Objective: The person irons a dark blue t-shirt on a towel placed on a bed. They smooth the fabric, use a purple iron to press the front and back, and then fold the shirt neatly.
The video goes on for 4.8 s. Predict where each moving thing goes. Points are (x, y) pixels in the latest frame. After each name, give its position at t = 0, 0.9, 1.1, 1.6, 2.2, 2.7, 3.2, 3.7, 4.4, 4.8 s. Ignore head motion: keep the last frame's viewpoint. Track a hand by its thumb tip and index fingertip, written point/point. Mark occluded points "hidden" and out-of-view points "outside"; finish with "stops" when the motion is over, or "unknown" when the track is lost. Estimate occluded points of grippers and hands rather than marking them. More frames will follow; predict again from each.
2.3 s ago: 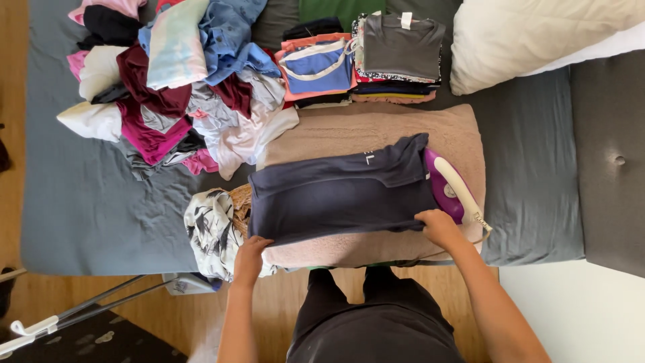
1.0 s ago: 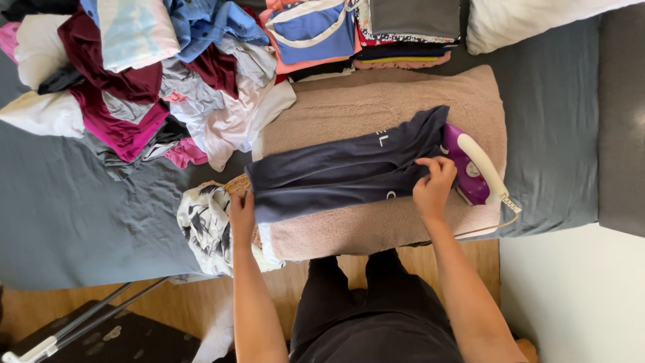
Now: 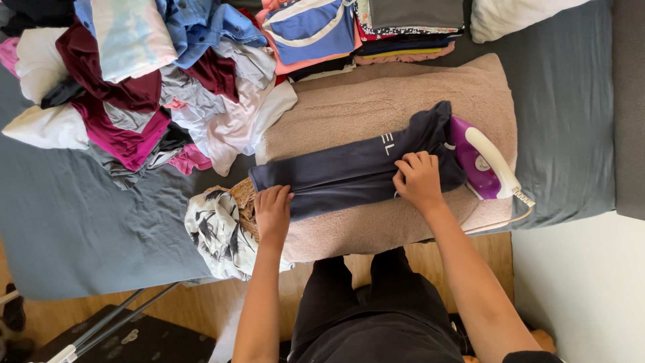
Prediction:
dark blue t-shirt with white lettering: (353, 174) (350, 171) (364, 165) (324, 180) (319, 179) (322, 179) (381, 160) (365, 167) (360, 167) (362, 174)
left hand: (293, 192)/(291, 186) (251, 186)/(240, 184) (261, 189)/(250, 186) (217, 214)/(202, 214) (214, 220)/(194, 218) (219, 211)/(213, 214) (379, 165)/(353, 145) (320, 171)/(311, 160) (319, 164)/(307, 152) (318, 162)/(310, 165)
right hand: (401, 168)/(397, 164) (366, 157)/(376, 134) (300, 184)/(309, 158) (402, 151)/(416, 136) (410, 106)/(417, 110) (348, 155)/(351, 131) (414, 189)/(407, 176) (397, 161)/(413, 150) (397, 127)/(406, 113) (401, 136)/(395, 129)

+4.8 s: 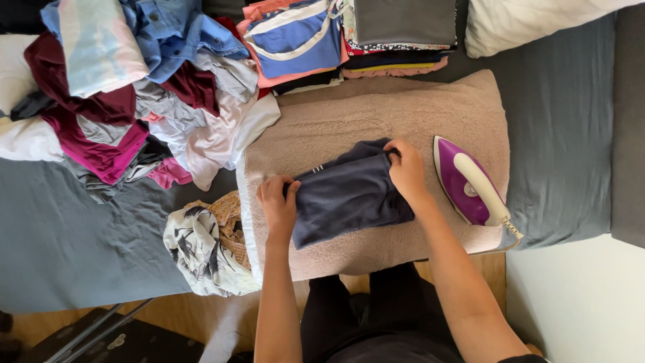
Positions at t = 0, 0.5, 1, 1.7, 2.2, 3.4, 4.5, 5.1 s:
dark blue t-shirt with white lettering: (348, 195) (352, 189) (346, 189) (358, 196) (387, 256) (367, 188) (366, 176) (364, 180)
left hand: (302, 181)/(293, 185) (338, 168)/(328, 159) (314, 166)/(308, 162) (330, 194)/(315, 193) (424, 348)/(429, 351) (384, 190)/(381, 191) (388, 127)/(385, 109) (356, 190)/(337, 193)
right hand: (390, 155)/(383, 149) (394, 157)/(391, 154) (361, 156)/(366, 133) (399, 207)/(397, 196) (396, 250)/(400, 230) (404, 182)/(409, 172) (392, 200)/(395, 198) (390, 190)/(396, 181)

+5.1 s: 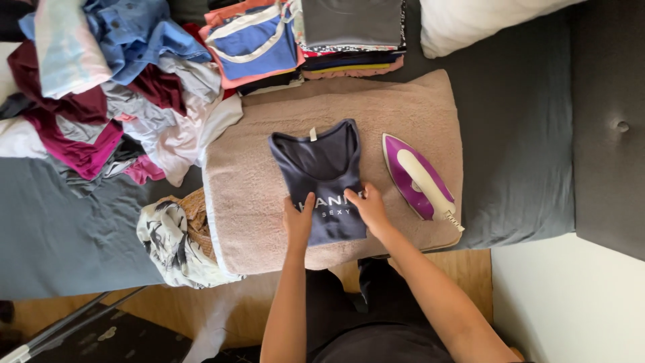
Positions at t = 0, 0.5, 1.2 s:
dark blue t-shirt with white lettering: (322, 184) (324, 186) (311, 164)
left hand: (313, 193)/(299, 196) (298, 197)/(298, 196) (284, 199)/(281, 194)
right hand: (346, 193)/(354, 186) (355, 184)/(357, 176) (356, 183)/(356, 177)

